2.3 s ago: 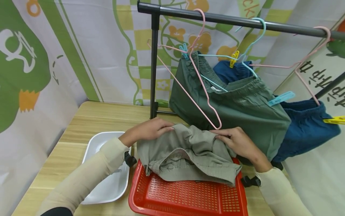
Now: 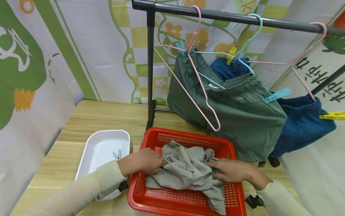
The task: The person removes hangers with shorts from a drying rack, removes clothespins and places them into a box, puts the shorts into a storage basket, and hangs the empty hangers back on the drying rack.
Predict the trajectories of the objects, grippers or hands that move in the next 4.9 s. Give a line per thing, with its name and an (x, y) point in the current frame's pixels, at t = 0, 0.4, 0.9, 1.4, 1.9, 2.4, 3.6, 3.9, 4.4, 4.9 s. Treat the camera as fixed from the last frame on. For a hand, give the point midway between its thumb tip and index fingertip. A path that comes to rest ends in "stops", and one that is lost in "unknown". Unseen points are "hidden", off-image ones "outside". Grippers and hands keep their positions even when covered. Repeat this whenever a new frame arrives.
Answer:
green shorts: (228, 108) (228, 108) (228, 108) (228, 108) (227, 108) (225, 109) (234, 107) (235, 108) (234, 116) (223, 125)
light blue hanger: (232, 63) (232, 63) (232, 63) (232, 63) (233, 63) (231, 62) (246, 56) (248, 56) (245, 67) (231, 91)
light blue clothespin: (181, 47) (181, 47) (181, 47) (181, 47) (181, 47) (181, 47) (188, 37) (188, 37) (185, 47) (175, 72)
light blue clothespin: (278, 95) (278, 95) (278, 95) (278, 95) (278, 95) (278, 95) (299, 93) (302, 94) (299, 104) (280, 119)
left hand: (164, 170) (165, 169) (163, 151) (152, 146) stops
right hand: (206, 169) (207, 168) (223, 149) (282, 112) (280, 102) (272, 108) (291, 104) (292, 106) (291, 115) (277, 126)

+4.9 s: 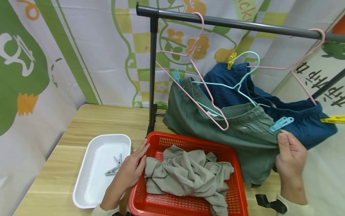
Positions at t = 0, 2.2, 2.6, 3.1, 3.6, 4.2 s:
green shorts: (224, 129) (188, 154) stops
light blue hanger: (232, 95) (193, 138) (193, 141) (197, 142) (195, 143) (191, 148)
light blue clothespin: (176, 77) (112, 143) (114, 146) (126, 141) (130, 145) (132, 149)
light blue clothespin: (281, 124) (255, 140) (256, 146) (253, 151) (249, 151) (245, 153)
left hand: (151, 149) (145, 156) (141, 154) (130, 140) (130, 141) (133, 146)
right hand: (278, 130) (257, 148) (257, 153) (254, 158) (250, 158) (246, 159)

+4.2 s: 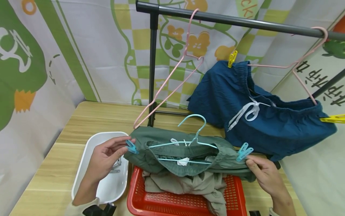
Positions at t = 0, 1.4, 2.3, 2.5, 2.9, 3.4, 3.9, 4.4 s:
green shorts: (188, 152) (186, 154) (187, 154) (187, 154) (187, 154) (194, 151) (178, 147) (179, 146)
light blue clothespin: (132, 147) (116, 144) (112, 156) (109, 160) stops
light blue clothespin: (244, 152) (239, 151) (238, 151) (237, 151) (237, 152) (238, 151) (239, 154) (241, 152)
left hand: (132, 144) (117, 142) (117, 152) (118, 148) (135, 148) (196, 162) (243, 155) (248, 151)

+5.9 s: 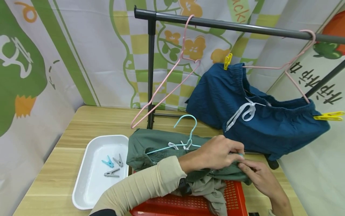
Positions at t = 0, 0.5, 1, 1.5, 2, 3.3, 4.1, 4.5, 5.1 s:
green shorts: (178, 148) (176, 146) (195, 157) (187, 157) stops
light blue hanger: (188, 146) (187, 142) (191, 147) (187, 153) stops
light blue clothespin: (240, 155) (232, 154) (187, 151) (141, 147) (108, 161) hidden hidden (110, 173) (110, 173)
left hand: (244, 157) (237, 157) (193, 153) (149, 148) (117, 158) (139, 156) (155, 156) (161, 153) (162, 149)
right hand: (238, 161) (238, 160) (238, 161) (238, 161) (238, 162) (238, 161) (240, 160) (239, 160) (230, 158)

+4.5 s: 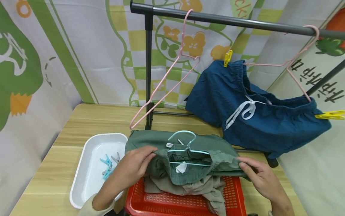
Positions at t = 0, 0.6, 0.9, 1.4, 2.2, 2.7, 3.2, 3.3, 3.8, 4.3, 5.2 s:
green shorts: (185, 156) (185, 156) (185, 156) (188, 156) (194, 166) stops
light blue hanger: (187, 152) (187, 152) (184, 148) (177, 144) (184, 152) (188, 154) (202, 148) (206, 147) (222, 144) (236, 123) (250, 75)
left hand: (160, 152) (160, 148) (154, 145) (148, 145) (153, 148) (158, 149) (154, 149) (152, 149) (148, 159) (154, 169) (159, 183)
right hand: (238, 159) (229, 157) (237, 158) (248, 159) (261, 154) (241, 163) (256, 157) (261, 156) (279, 153) (292, 143) (307, 107)

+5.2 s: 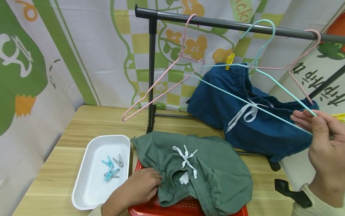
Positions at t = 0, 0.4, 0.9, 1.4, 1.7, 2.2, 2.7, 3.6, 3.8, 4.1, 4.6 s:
light blue hanger: (252, 78) (249, 72) (246, 69) (252, 68) (248, 75) (246, 79) stops
left hand: (160, 185) (160, 186) (161, 187) (161, 187) (161, 185) (161, 180) (154, 148) (163, 136) (163, 136) (163, 135) (163, 131)
right hand: (309, 110) (304, 101) (305, 97) (308, 94) (301, 103) (293, 110) (286, 124) (223, 145) (220, 144) (220, 143) (222, 138)

